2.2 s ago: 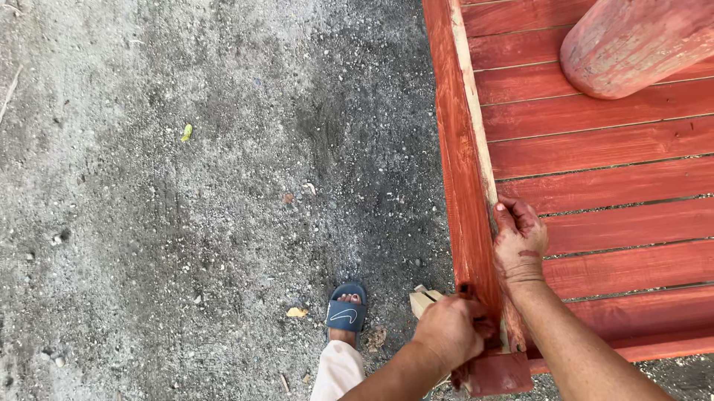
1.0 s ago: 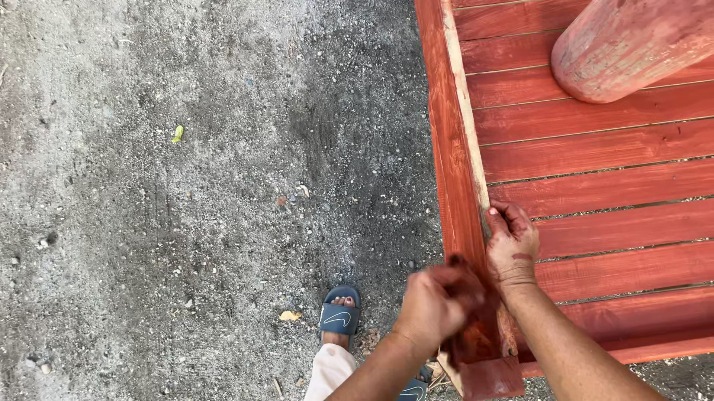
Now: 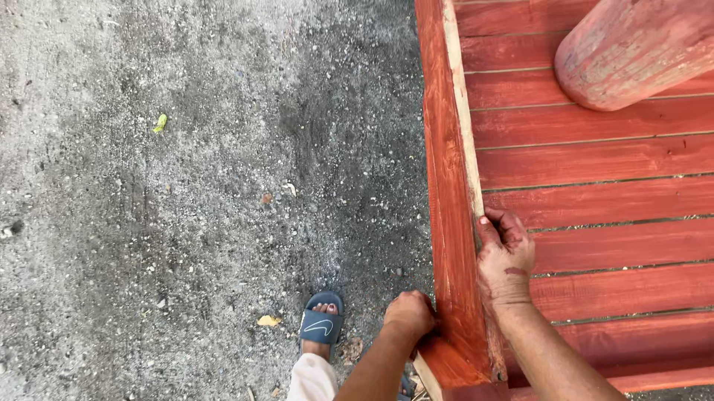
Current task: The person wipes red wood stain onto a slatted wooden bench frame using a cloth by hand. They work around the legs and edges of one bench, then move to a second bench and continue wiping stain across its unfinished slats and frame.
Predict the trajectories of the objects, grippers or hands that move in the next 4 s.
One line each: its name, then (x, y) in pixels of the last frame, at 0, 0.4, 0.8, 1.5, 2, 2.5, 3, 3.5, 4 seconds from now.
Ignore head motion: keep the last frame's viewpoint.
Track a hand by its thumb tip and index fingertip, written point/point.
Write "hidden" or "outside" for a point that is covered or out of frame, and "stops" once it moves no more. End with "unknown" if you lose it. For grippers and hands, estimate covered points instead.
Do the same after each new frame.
red-stained cloth rag: (430, 320) (425, 330) (443, 316) (412, 165) (454, 339) (443, 167) (449, 134) (453, 354) (455, 384)
left hand: (437, 322)/(429, 309) (423, 306)/(425, 307) (443, 301)/(423, 286) (452, 156)/(426, 149) (432, 297)/(433, 295) (435, 128)/(445, 125) (424, 97)/(446, 111) (470, 276)/(464, 291) (485, 350)/(470, 328)
right hand: (483, 218)/(481, 213) (477, 221)/(476, 216) (477, 234)/(477, 229) (482, 245)/(478, 240) (482, 247)/(481, 242) (484, 269)/(488, 260) (482, 270)/(483, 265) (508, 301)/(503, 294) (504, 334)/(502, 323)

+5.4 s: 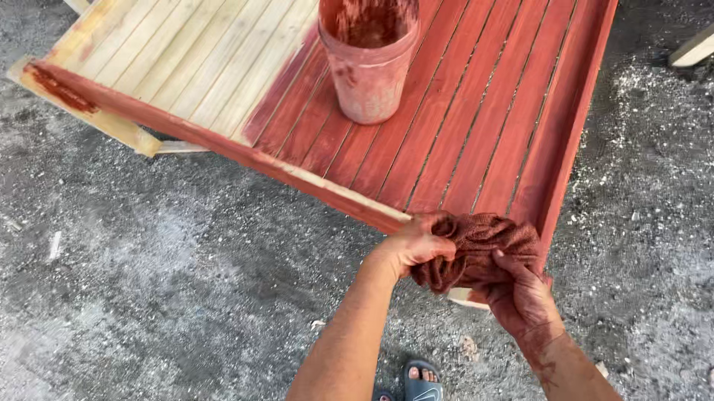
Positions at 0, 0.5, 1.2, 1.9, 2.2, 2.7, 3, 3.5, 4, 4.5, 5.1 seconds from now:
red-stained cloth rag: (474, 250) (484, 219) (477, 315) (464, 362) (465, 369) (502, 348) (493, 330) (466, 308) (493, 321) (461, 308) (448, 306)
left hand: (453, 250)/(465, 228) (464, 189)/(486, 173) (466, 323)/(492, 285) (436, 349)/(461, 338) (422, 359)/(447, 342) (468, 345)/(479, 324) (458, 331)/(472, 319) (448, 303)/(456, 298) (460, 316)/(475, 306) (447, 306)/(456, 295) (433, 306)/(444, 298)
right hand: (500, 253)/(484, 244) (525, 236)/(506, 227) (465, 337)/(487, 313) (492, 395)/(491, 374) outside/(526, 389) (554, 364)/(567, 373) (557, 361)/(563, 371) (504, 331)/(512, 344) (571, 353)/(570, 357) (502, 331)/(510, 334) (474, 314)/(473, 316)

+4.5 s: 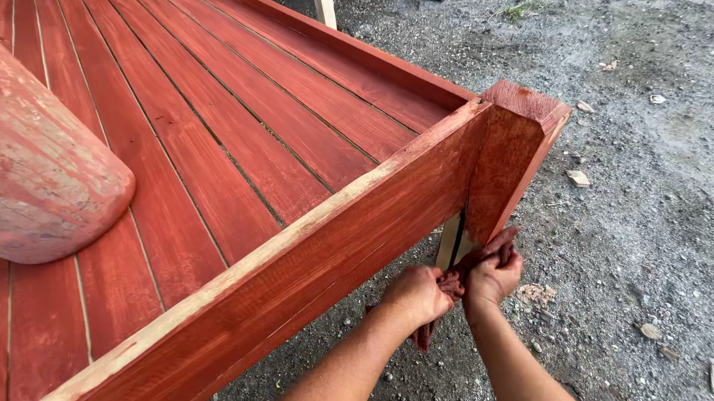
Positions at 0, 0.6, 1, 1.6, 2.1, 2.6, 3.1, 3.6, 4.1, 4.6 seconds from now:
red-stained cloth rag: (460, 278) (451, 301) (452, 297) (465, 276) (488, 225) (524, 209) (499, 211) (474, 265) (437, 286) (428, 289)
left hand: (453, 294)/(441, 278) (445, 319)/(439, 300) (449, 319)/(442, 296) (461, 313)/(446, 275) (485, 271)/(475, 239) (532, 242)/(518, 213) (502, 245)/(494, 213) (483, 291)/(476, 266) (436, 303)/(433, 282) (429, 306)/(421, 284)
right hand: (504, 241)/(510, 235) (470, 274)/(472, 277) (469, 268)/(476, 270) (503, 225)/(505, 225) (560, 138)/(562, 138) (509, 79)/(513, 63) (504, 110)/(495, 80) (485, 230)/(469, 188) (438, 253)/(432, 231) (437, 254)/(429, 234)

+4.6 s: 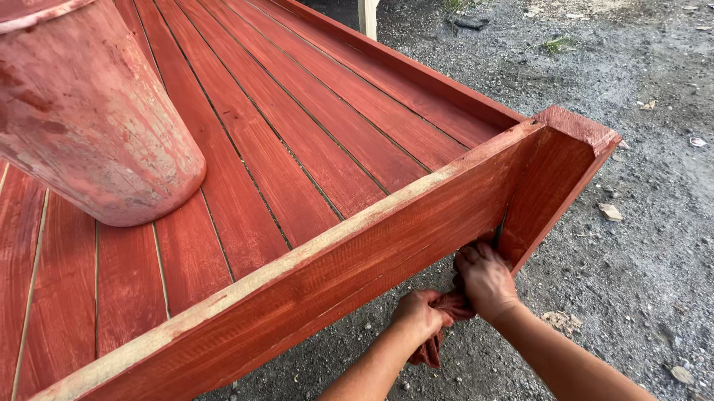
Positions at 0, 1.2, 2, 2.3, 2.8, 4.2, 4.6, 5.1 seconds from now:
red-stained cloth rag: (452, 305) (446, 277) (459, 307) (464, 307) (452, 322) (466, 313) (527, 257) (489, 295)
left hand: (451, 322)/(444, 299) (447, 300)/(441, 274) (448, 319)/(456, 297) (443, 330)/(439, 307) (442, 344)/(440, 316) (440, 323)/(453, 303) (494, 298)/(505, 272) (463, 309)/(468, 282)
right hand: (464, 271)/(458, 251) (487, 227)/(492, 211) (474, 291)/(475, 274) (493, 278)/(483, 255) (462, 294)/(447, 274) (488, 290)/(470, 271) (553, 235)/(531, 205) (530, 263)/(505, 230)

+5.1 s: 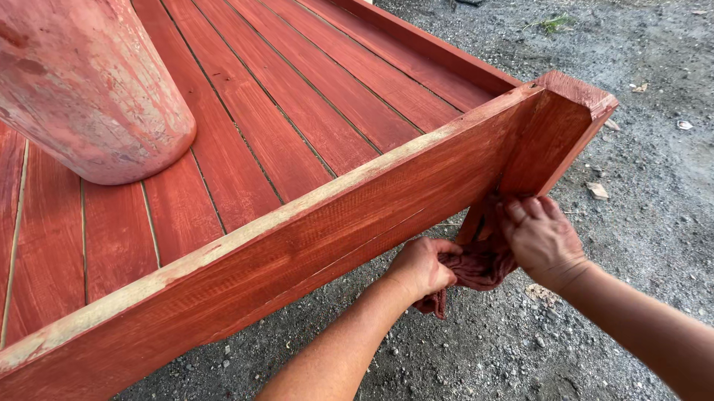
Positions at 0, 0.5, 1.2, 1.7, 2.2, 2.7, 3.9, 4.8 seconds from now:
red-stained cloth rag: (477, 267) (447, 290) (427, 290) (452, 298) (509, 220) (460, 269) (426, 280) (425, 281)
left hand: (452, 280)/(457, 255) (431, 303)/(432, 282) (414, 303)/(416, 285) (430, 302)/(437, 287) (471, 264)/(477, 238) (439, 281)/(439, 260) (427, 283)/(424, 262) (409, 282)/(409, 266)
right hand: (519, 236)/(496, 205) (474, 275)/(467, 261) (442, 271)/(440, 256) (481, 278)/(471, 265) (529, 187)/(529, 154) (503, 241)/(486, 221) (438, 238)/(419, 231) (447, 259)/(444, 247)

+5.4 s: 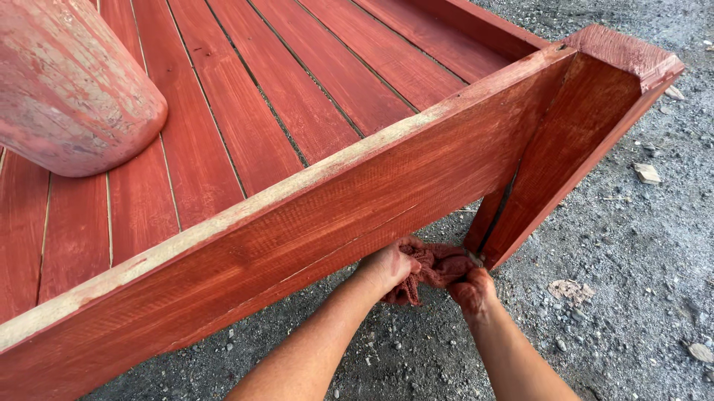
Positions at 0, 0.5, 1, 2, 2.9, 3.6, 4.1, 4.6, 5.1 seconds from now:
red-stained cloth rag: (437, 266) (443, 264) (442, 270) (470, 246) (439, 290) (438, 272) (437, 275) (466, 261) (515, 211)
left hand: (419, 266)/(423, 250) (428, 272)/(432, 250) (418, 276)/(424, 255) (433, 281)/(441, 258) (414, 296)/(417, 282) (427, 281)/(428, 259) (421, 288)/(425, 266) (441, 285)/(448, 262) (476, 258)/(491, 226)
right hand: (456, 238)/(431, 226) (475, 240)/(449, 224) (477, 253)/(466, 235) (511, 210)/(500, 190) (476, 266)/(444, 258) (466, 229)/(447, 224) (457, 246)/(440, 230) (514, 239)/(499, 217) (572, 169)/(552, 138)

